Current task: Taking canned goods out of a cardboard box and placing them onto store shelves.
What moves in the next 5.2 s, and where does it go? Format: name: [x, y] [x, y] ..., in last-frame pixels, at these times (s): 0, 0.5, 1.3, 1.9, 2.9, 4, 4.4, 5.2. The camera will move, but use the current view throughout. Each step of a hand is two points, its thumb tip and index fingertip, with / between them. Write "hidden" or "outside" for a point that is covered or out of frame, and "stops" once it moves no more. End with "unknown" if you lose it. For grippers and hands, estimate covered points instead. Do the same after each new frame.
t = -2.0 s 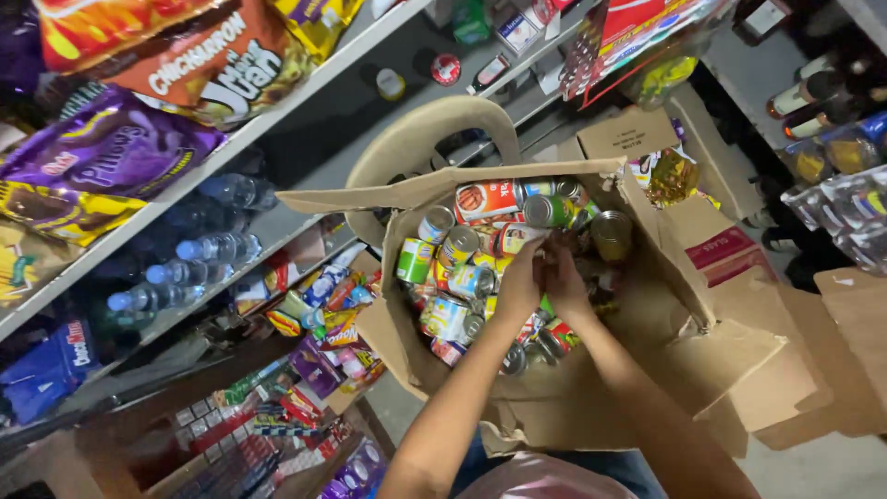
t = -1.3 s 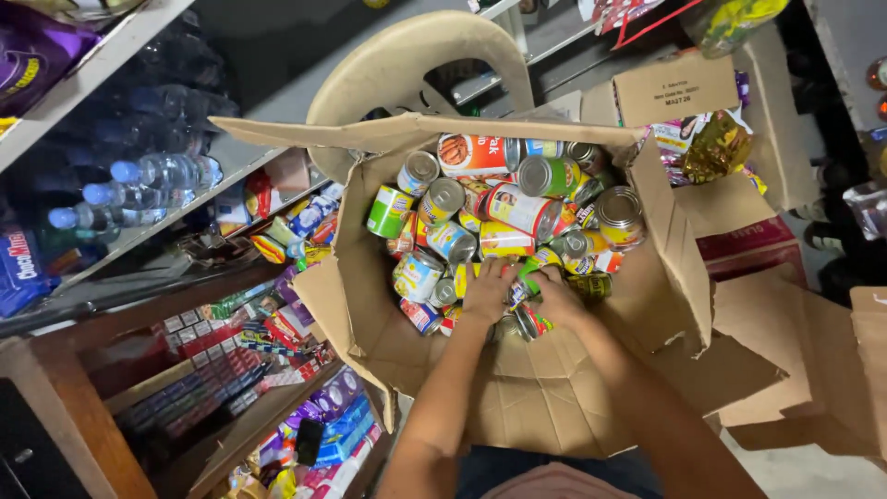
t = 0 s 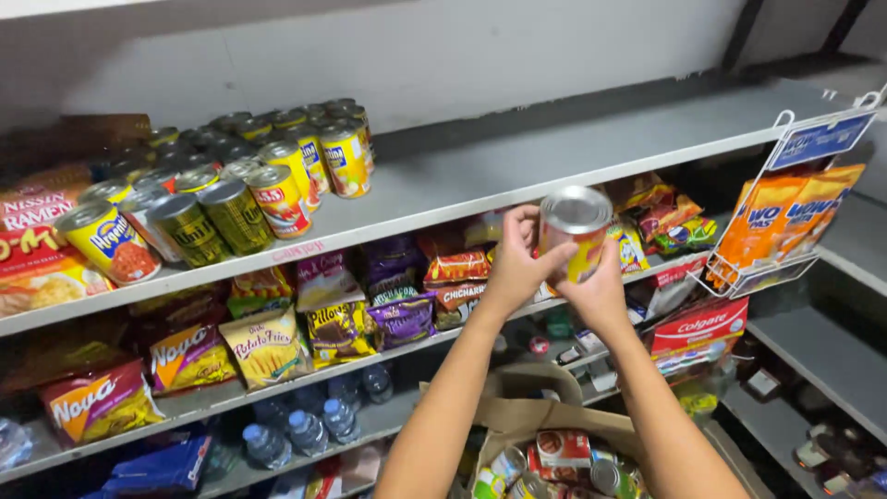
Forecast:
red and yellow Alaska milk can: [575, 236] [518, 144] [620, 124] [686, 131] stops
red and yellow Alaska milk can: hidden hidden hidden hidden outside outside [617, 421] [737, 95]
left hand: [571, 249]/[542, 209] [507, 160]/[491, 136] [592, 167]/[594, 131] [686, 171]/[698, 138] outside outside [612, 440]/[611, 425] [727, 116]/[711, 81]
right hand: [550, 274]/[588, 239] [509, 178]/[545, 145] [608, 164]/[634, 142] [687, 184]/[694, 153] outside [591, 493]/[590, 487] [642, 448]/[634, 410] [715, 131]/[743, 97]

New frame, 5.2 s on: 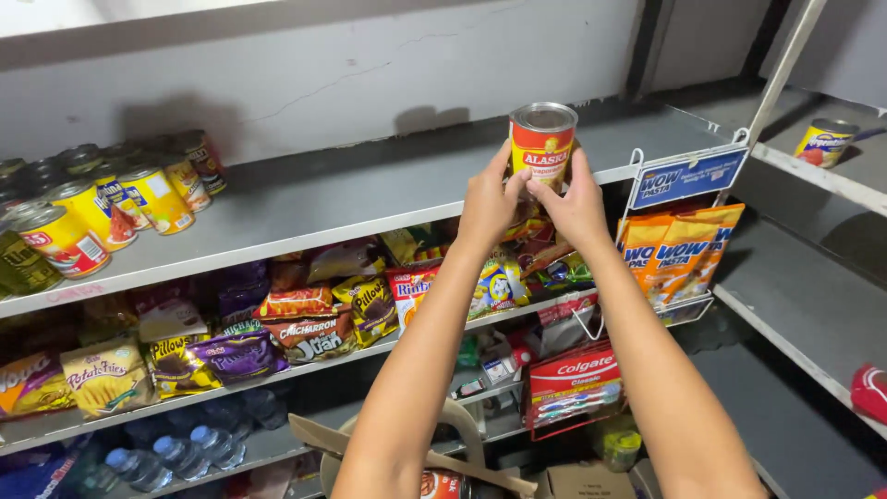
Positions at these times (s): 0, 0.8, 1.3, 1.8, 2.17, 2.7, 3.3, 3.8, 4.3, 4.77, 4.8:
red and yellow Alaska milk can: [542, 148] [553, 141] hidden hidden hidden hidden hidden hidden [556, 136] stops
blue and white Doreen milk can: hidden hidden hidden hidden hidden hidden outside [494, 470] [521, 246] [487, 162] [487, 162]
left hand: [526, 172]/[510, 134] [535, 174]/[534, 165] [531, 282]/[527, 248] outside/[422, 463] outside outside outside [491, 491]/[487, 449] [498, 273]/[484, 247] [472, 184]/[453, 160] [471, 182]/[452, 160]
right hand: [529, 184]/[558, 149] [553, 174]/[568, 154] [537, 276]/[539, 245] outside/[434, 466] outside outside outside [508, 494]/[514, 454] [508, 284]/[549, 244] [482, 192]/[518, 158] [482, 190]/[518, 158]

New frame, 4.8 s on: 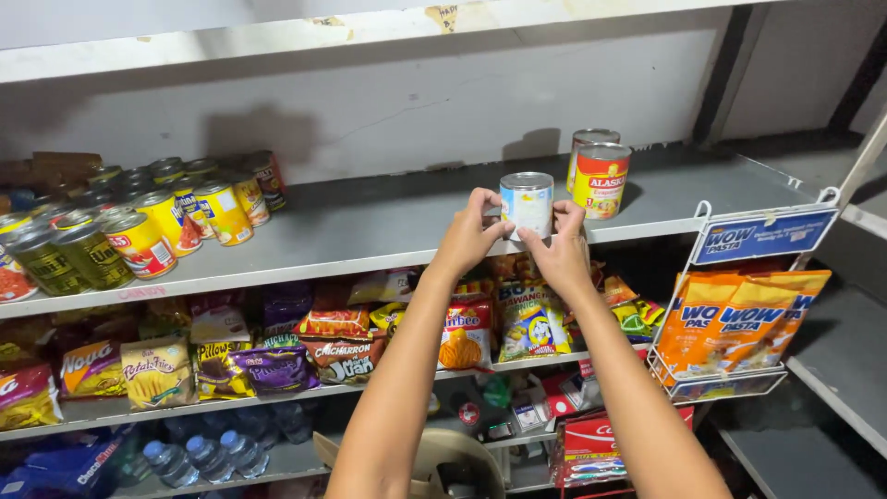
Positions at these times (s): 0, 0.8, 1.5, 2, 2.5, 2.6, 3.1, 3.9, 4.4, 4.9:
yellow and green giniling can: hidden hidden hidden hidden hidden outside outside outside [626, 282] [609, 215]
left hand: [510, 223]/[494, 201] [530, 301]/[526, 264] outside outside outside outside outside outside/[511, 495] [599, 304]/[592, 276] [597, 241]/[590, 230]
right hand: [520, 231]/[557, 204] [534, 308]/[542, 268] outside outside outside outside outside outside/[525, 488] [610, 299]/[639, 273] [613, 241]/[626, 227]

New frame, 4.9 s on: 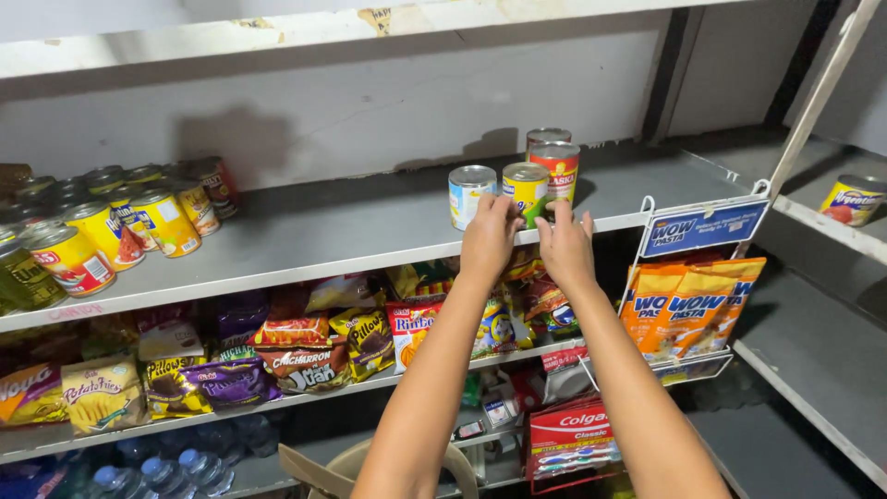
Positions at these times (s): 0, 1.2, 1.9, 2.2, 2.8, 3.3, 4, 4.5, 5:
blue and white Doreen milk can: hidden hidden hidden outside outside outside [472, 190] [469, 153] [474, 153]
left hand: [519, 222]/[511, 210] [471, 414]/[471, 380] outside outside outside outside [450, 226]/[436, 185] [446, 180]/[434, 149] [455, 187]/[441, 157]
right hand: [538, 222]/[550, 208] [468, 421]/[475, 382] outside outside outside outside [461, 209]/[472, 177] [466, 180]/[490, 146] [485, 183]/[496, 155]

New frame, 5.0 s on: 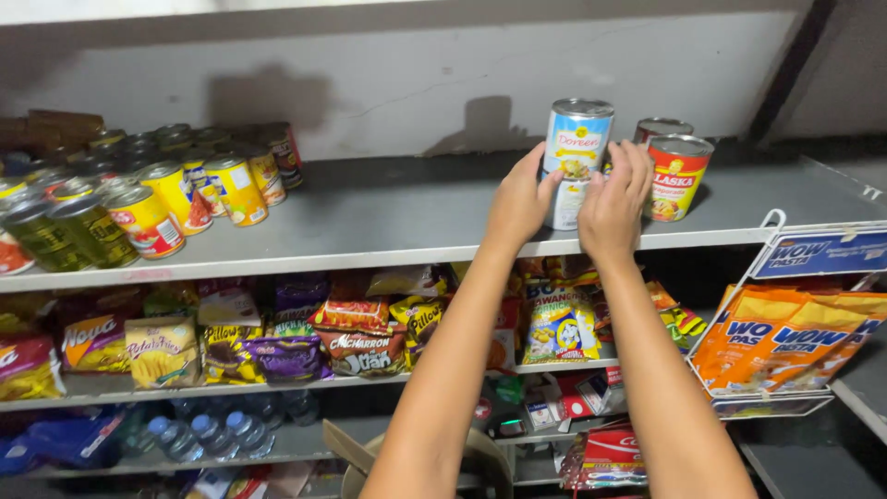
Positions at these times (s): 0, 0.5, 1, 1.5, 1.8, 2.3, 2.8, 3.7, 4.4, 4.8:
blue and white Doreen milk can: [577, 140] [548, 147] stops
small white and green can: hidden hidden hidden hidden hidden outside [203, 403] [67, 196] [20, 204] outside
small orange can: [268, 177] [268, 177] hidden hidden hidden hidden hidden hidden [80, 181] outside
left hand: [562, 177]/[550, 142] [542, 294]/[538, 257] outside/[460, 472] outside outside outside [287, 396]/[275, 348] [207, 229]/[201, 212] [201, 229]/[203, 203] [186, 272]/[196, 251]
right hand: [595, 176]/[614, 146] [539, 282]/[550, 253] outside/[467, 476] outside outside outside [289, 388]/[313, 351] [228, 222]/[227, 205] [234, 193]/[224, 179] [254, 292]/[253, 273]

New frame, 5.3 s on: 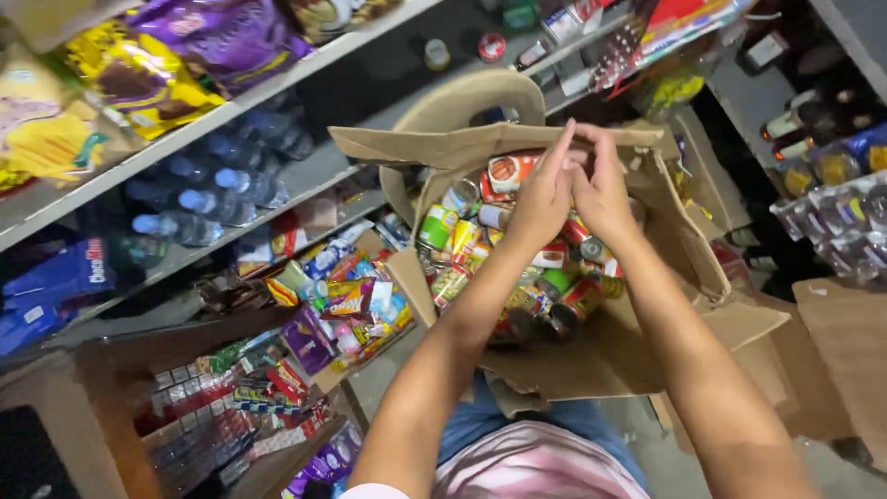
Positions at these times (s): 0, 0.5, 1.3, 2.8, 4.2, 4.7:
red can with yellow-green picture: [577, 304] [567, 300] [565, 279] outside outside outside
left hand: [563, 165]/[567, 121] [564, 277]/[566, 260] [552, 271]/[548, 275] outside outside outside
right hand: [569, 162]/[573, 127] [574, 276]/[573, 264] [561, 290]/[571, 250] outside outside outside

